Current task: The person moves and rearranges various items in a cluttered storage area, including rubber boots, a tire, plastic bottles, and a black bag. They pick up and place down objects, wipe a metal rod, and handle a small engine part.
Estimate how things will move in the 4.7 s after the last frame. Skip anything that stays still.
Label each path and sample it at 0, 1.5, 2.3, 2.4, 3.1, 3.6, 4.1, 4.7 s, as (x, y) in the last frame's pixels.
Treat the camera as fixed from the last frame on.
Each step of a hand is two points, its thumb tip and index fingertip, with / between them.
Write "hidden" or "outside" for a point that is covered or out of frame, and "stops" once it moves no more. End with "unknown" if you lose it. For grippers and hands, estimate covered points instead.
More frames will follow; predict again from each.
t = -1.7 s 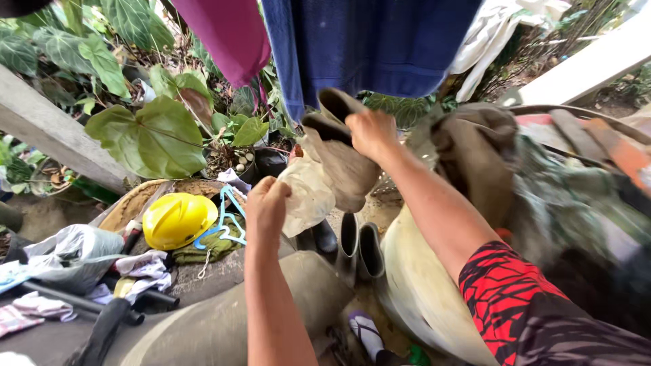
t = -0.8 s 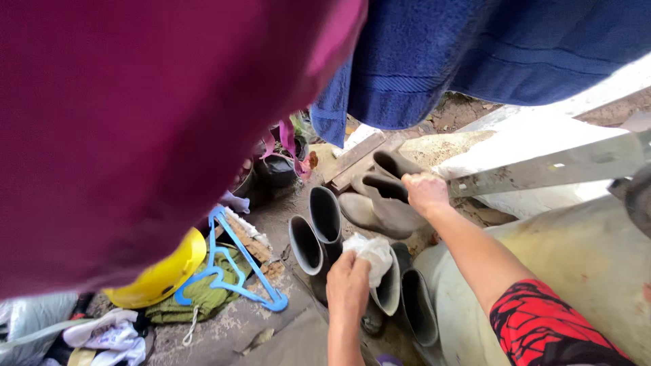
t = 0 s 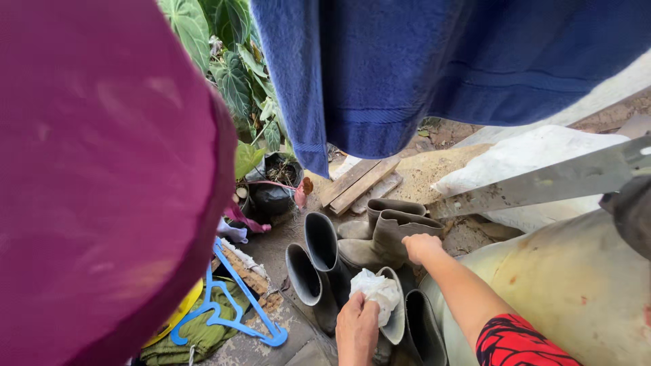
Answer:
white plastic bag: (376, 292) outside outside outside hidden hidden hidden hidden
left hand: (372, 303)/(372, 303) outside outside outside outside outside outside outside
right hand: (415, 252)/(405, 243) outside outside outside outside outside outside outside

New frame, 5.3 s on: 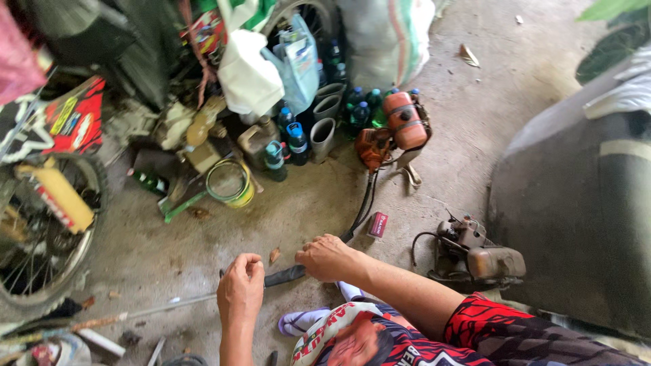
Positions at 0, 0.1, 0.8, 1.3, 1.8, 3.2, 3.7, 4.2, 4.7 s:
small rusty engine with brownish fuel tank: (478, 259) (478, 259) (478, 259) (478, 259) (478, 259) (478, 259) (478, 259) (478, 259) (577, 332)
left hand: (257, 263)/(254, 259) (260, 260)/(257, 256) (281, 265)/(279, 263) (276, 280)/(265, 272) (264, 213)/(243, 197) (591, 230)/(589, 219) outside outside (580, 355)/(569, 319)
right hand: (309, 272)/(306, 262) (312, 270)/(307, 260) (315, 283)/(303, 270) (303, 276)/(285, 262) (326, 202)/(310, 178) (543, 258)/(553, 244) (600, 315)/(618, 314) outside (573, 364)/outside

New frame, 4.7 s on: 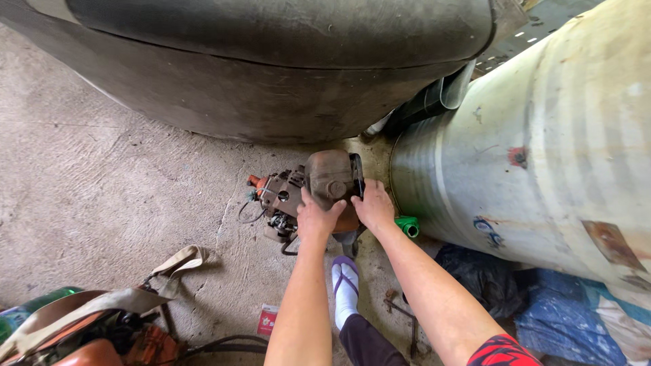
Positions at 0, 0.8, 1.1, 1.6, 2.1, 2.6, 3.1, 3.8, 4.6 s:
small rusty engine with brownish fuel tank: (315, 193) (300, 193) (325, 200) (363, 192) (366, 170) (376, 159) (373, 176) (350, 147) (350, 147)
green plastic oil bottle: (407, 226) (407, 226) (407, 226) (407, 226) (407, 226) (407, 226) (407, 226) (362, 247) (354, 228)
left hand: (345, 204)/(298, 187) (346, 201)/(290, 202) (374, 211)/(319, 211) (403, 214)/(348, 205) (407, 176)/(357, 160) (406, 181)/(365, 166) (399, 199)/(377, 173) (356, 266)/(344, 245) (356, 263)/(349, 262)
right hand: (354, 198)/(367, 179) (355, 201)/(359, 173) (387, 206)/(386, 180) (422, 213)/(422, 181) (420, 181)/(426, 158) (424, 188)/(429, 155) (426, 193)/(447, 159) (348, 289)/(364, 291) (364, 270)/(362, 272)

